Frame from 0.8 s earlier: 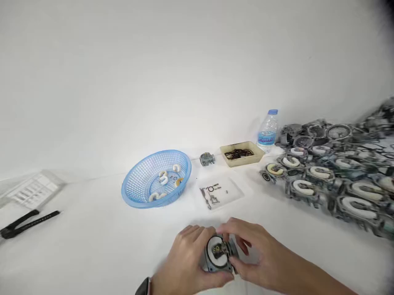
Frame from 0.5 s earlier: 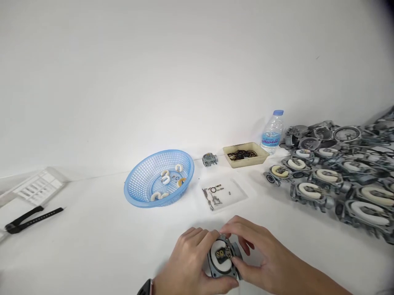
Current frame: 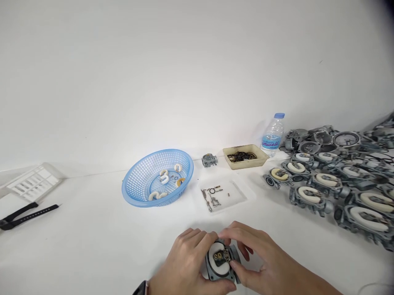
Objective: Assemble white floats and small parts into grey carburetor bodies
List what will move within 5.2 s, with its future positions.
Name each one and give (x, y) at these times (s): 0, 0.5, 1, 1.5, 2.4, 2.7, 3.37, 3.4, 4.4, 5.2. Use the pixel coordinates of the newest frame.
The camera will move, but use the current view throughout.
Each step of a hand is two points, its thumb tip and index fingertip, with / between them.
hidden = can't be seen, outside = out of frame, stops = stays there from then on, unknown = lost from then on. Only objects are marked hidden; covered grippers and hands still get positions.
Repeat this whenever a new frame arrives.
left hand: (230, 290)/(224, 251) (231, 289)/(223, 248) (228, 285)/(222, 251) (227, 285)/(222, 251) (232, 294)/(223, 241) (230, 283)/(226, 243) (226, 281)/(222, 245) stops
right hand: (238, 262)/(218, 241) (237, 260)/(218, 243) (240, 267)/(219, 245) (241, 271)/(219, 246) (234, 258)/(215, 238) (238, 262)/(217, 242) (237, 265)/(218, 246) (237, 265)/(218, 246) (238, 269)/(217, 245) (240, 269)/(217, 242)

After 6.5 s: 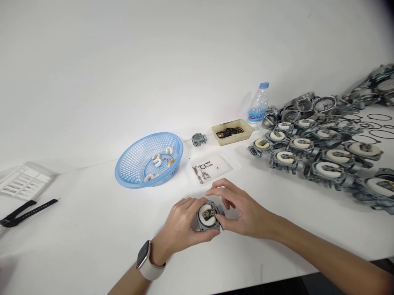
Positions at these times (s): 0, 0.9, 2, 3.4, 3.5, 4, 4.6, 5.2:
right hand: (220, 216)/(206, 197) (221, 212)/(209, 190) (222, 208)/(210, 201) (222, 212)/(207, 195) (224, 215)/(206, 200) (222, 217)/(207, 201) (225, 224)/(206, 206) (223, 215)/(207, 203)

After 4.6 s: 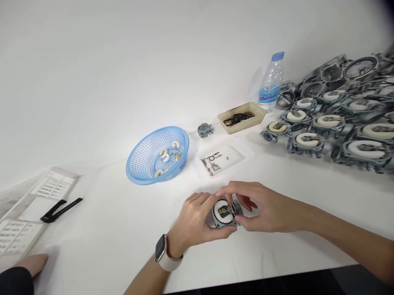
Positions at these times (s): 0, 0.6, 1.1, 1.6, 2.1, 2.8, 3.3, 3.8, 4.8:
right hand: (240, 218)/(218, 200) (237, 208)/(219, 197) (239, 215)/(217, 192) (239, 219)/(216, 192) (241, 213)/(219, 193) (241, 214)/(218, 200) (241, 222)/(219, 203) (242, 219)/(217, 202) (238, 210)/(218, 196)

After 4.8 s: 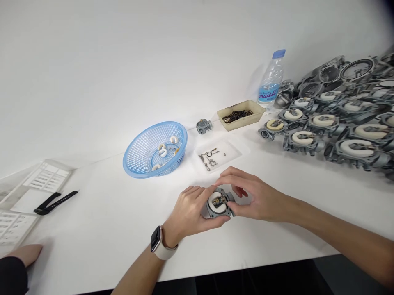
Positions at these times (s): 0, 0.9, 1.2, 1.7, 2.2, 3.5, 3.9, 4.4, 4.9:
grey carburetor body with white float: (218, 204) (218, 204) (218, 204) (219, 204) (219, 204) (219, 204) (219, 204) (218, 204) (222, 195)
left hand: (228, 218)/(218, 189) (227, 218)/(220, 190) (227, 219)/(222, 191) (215, 209)/(214, 177) (165, 180)/(197, 165) (228, 219)/(217, 195) (228, 220)/(217, 196) (228, 218)/(217, 196) (235, 210)/(220, 188)
right hand: (233, 203)/(214, 188) (232, 205)/(215, 192) (234, 208)/(215, 193) (233, 204)/(216, 190) (233, 205)/(215, 192) (234, 206)/(213, 187) (235, 205)/(215, 189) (234, 206)/(214, 191) (238, 192)/(215, 181)

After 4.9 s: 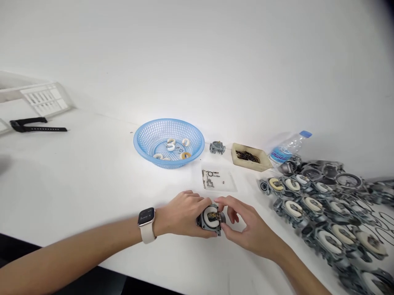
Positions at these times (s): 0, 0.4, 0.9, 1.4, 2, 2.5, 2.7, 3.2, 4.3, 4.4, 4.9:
left hand: (216, 238)/(211, 210) (216, 240)/(213, 212) (215, 238)/(213, 210) (216, 239)/(213, 210) (215, 247)/(215, 206) (215, 238)/(211, 206) stops

